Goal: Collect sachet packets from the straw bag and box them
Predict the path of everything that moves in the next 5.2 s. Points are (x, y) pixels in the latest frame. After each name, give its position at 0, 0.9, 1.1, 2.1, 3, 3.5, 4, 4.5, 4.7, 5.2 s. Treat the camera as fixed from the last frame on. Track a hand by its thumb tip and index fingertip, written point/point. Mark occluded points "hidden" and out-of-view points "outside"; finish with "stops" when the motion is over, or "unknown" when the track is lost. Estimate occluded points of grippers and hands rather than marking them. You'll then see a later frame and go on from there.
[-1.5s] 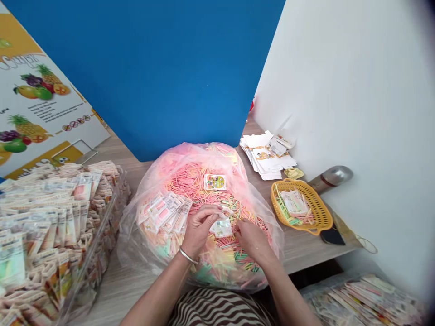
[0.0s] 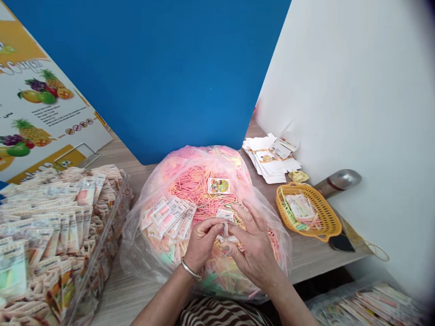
small printed sachet: (225, 230) (166, 209) (172, 214) stops
small printed sachet: hidden (223, 225) (223, 225) (223, 225) (223, 225) (223, 225) (228, 225) (230, 229) stops
bunch of pink candy straws: hidden hidden (194, 176) (198, 182) (248, 228) (249, 228) (246, 219) (251, 227) (256, 229) (276, 228)
left hand: (223, 225)/(227, 224) (169, 207)/(171, 201) (168, 207)/(170, 200) (172, 206)/(173, 195) (246, 230)/(244, 233) (246, 228)/(242, 233) (225, 224)/(219, 214) (221, 220)/(222, 221) (226, 222)/(229, 225) (236, 231)/(225, 238)
right hand: (228, 240)/(224, 227) (189, 185)/(186, 181) (191, 183)/(189, 178) (191, 178)/(194, 184) (243, 222)/(230, 209) (241, 219)/(231, 208) (239, 214)/(240, 223) (239, 220)/(232, 218) (240, 224)/(239, 219) (266, 215)/(252, 217)

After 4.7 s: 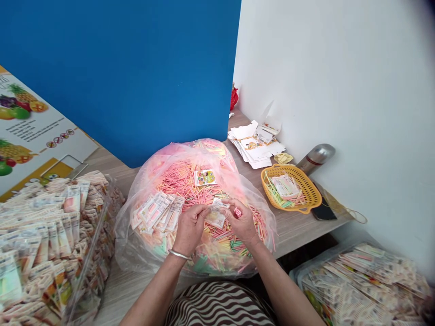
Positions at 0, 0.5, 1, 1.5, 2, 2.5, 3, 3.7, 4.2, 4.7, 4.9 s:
small printed sachet: (215, 216) (217, 215) (217, 212) (218, 208) (158, 206) (164, 207) (167, 208) (156, 210) stops
bunch of pink candy straws: (237, 212) (251, 207) (224, 208) hidden hidden hidden hidden hidden hidden hidden hidden
bunch of pink candy straws: hidden hidden hidden hidden hidden hidden (179, 177) (181, 191) (210, 200) (219, 209) (218, 210)
left hand: (209, 210)/(212, 212) (218, 216)/(209, 224) (222, 218)/(217, 223) (212, 209)/(222, 211) (157, 203)/(161, 197) (158, 203)/(160, 201) (160, 205)/(161, 202) (170, 197)/(174, 188) (191, 197)/(208, 197) (199, 202)/(212, 204) (197, 203)/(210, 204)
right hand: (222, 209)/(221, 205) (241, 196)/(230, 201) (228, 189)/(211, 195) (215, 212)/(217, 195) (216, 204)/(213, 206) (184, 194)/(185, 189) (175, 185)/(173, 179) (186, 200)/(184, 207) (204, 197)/(207, 210) (210, 204)/(209, 214) (206, 207)/(206, 213)

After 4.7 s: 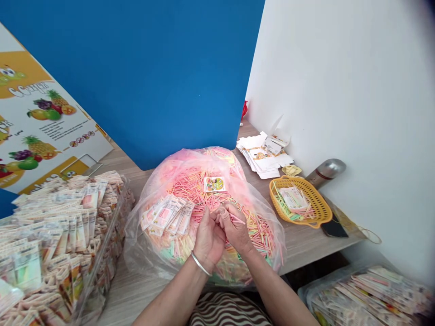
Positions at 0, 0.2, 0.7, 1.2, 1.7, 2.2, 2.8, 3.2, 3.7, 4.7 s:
small printed sachet: (222, 224) (222, 224) (222, 224) (222, 224) (222, 224) (222, 224) (229, 219) (229, 224) (235, 222) (232, 217)
bunch of pink candy straws: (230, 216) (229, 216) (232, 215) (236, 216) (231, 225) (234, 221) (257, 217) (251, 216) (261, 209) hidden
left hand: (210, 207)/(223, 210) (208, 208)/(221, 210) (210, 208)/(214, 200) (214, 204)/(221, 201) (217, 212)/(236, 217) (236, 233)/(238, 225) (226, 216)/(220, 211) (226, 214)/(223, 224) (236, 219)/(225, 222) (231, 216)/(236, 217)
right hand: (221, 209)/(220, 220) (217, 212)/(217, 218) (223, 209)/(221, 220) (230, 210)/(227, 223) (221, 220)/(225, 230) (230, 218)/(230, 228) (249, 209)/(241, 213) (241, 210)/(240, 206) (270, 190)/(246, 194) (234, 213)/(227, 213)

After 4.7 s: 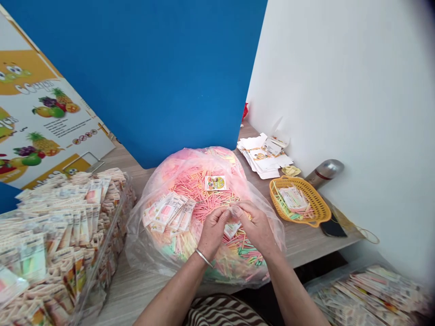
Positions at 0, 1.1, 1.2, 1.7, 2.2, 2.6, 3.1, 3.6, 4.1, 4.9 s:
small printed sachet: (233, 214) (175, 206) (176, 206) (169, 208) stops
small printed sachet: (231, 229) (231, 229) (231, 229) (231, 229) (231, 229) (231, 229) (231, 229) (231, 229) (235, 221) (240, 219)
bunch of pink candy straws: hidden hidden (217, 196) (203, 210) (215, 207) (224, 210) (226, 211) (233, 214) (270, 213) (259, 209)
left hand: (232, 213)/(237, 214) (171, 202)/(172, 198) (171, 202)/(170, 197) (210, 205)/(207, 195) (213, 201)/(216, 196) (207, 204)/(218, 206) (204, 204)/(215, 204) (212, 203)/(219, 201) (232, 214)/(228, 215) (239, 222)/(228, 225)
right hand: (235, 209)/(229, 209) (208, 201)/(213, 193) (213, 202)/(214, 195) (210, 213)/(208, 216) (206, 216)/(213, 226) (215, 207)/(223, 215) (218, 204)/(217, 211) (223, 205)/(217, 206) (260, 203)/(254, 208) (265, 191)/(247, 194)

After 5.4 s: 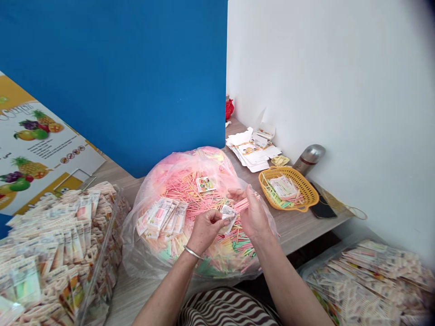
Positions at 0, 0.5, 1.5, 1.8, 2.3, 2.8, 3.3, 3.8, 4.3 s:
small printed sachet: (228, 216) (226, 218) (224, 218) (218, 215) (208, 221) (157, 211) (163, 211) (158, 216) (158, 216)
bunch of pink candy straws: (241, 206) (240, 207) (228, 213) hidden hidden hidden hidden hidden hidden
bunch of pink candy straws: hidden hidden hidden hidden hidden hidden hidden (194, 181) (198, 209)
left hand: (229, 220)/(221, 226) (224, 220)/(220, 225) (225, 218)/(222, 221) (221, 213)/(226, 216) (204, 213)/(209, 218) (162, 210)/(164, 210) (163, 208)/(162, 203) (151, 209)/(152, 203) (198, 202)/(204, 200)
right hand: (249, 185)/(231, 191) (248, 188)/(231, 194) (232, 196)/(220, 205) (215, 205)/(210, 207) (214, 215)/(213, 215) (196, 199)/(195, 197) (189, 194)/(189, 189) (188, 188)/(188, 187) (197, 211)/(202, 216)

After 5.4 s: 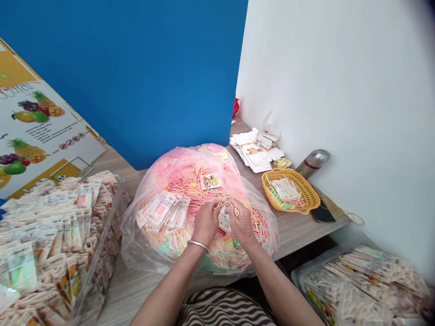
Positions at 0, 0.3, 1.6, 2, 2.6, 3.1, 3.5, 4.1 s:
small printed sachet: (224, 219) (231, 216) (229, 215) (228, 213) (194, 215) (166, 205) (159, 205) (159, 205)
bunch of pink candy straws: (235, 212) (253, 209) (236, 205) hidden hidden hidden hidden hidden
bunch of pink candy straws: hidden hidden hidden hidden hidden hidden (204, 180) (221, 209)
left hand: (221, 207)/(223, 203) (227, 214)/(223, 211) (230, 215)/(222, 218) (230, 213)/(231, 220) (191, 208)/(199, 213) (162, 197)/(167, 197) (160, 198)/(161, 190) (204, 195)/(209, 200)
right hand: (227, 203)/(218, 204) (243, 200)/(237, 207) (241, 188)/(227, 196) (226, 191)/(215, 204) (214, 200)/(208, 195) (192, 190)/(191, 188) (199, 187)/(198, 184) (215, 210)/(219, 217)

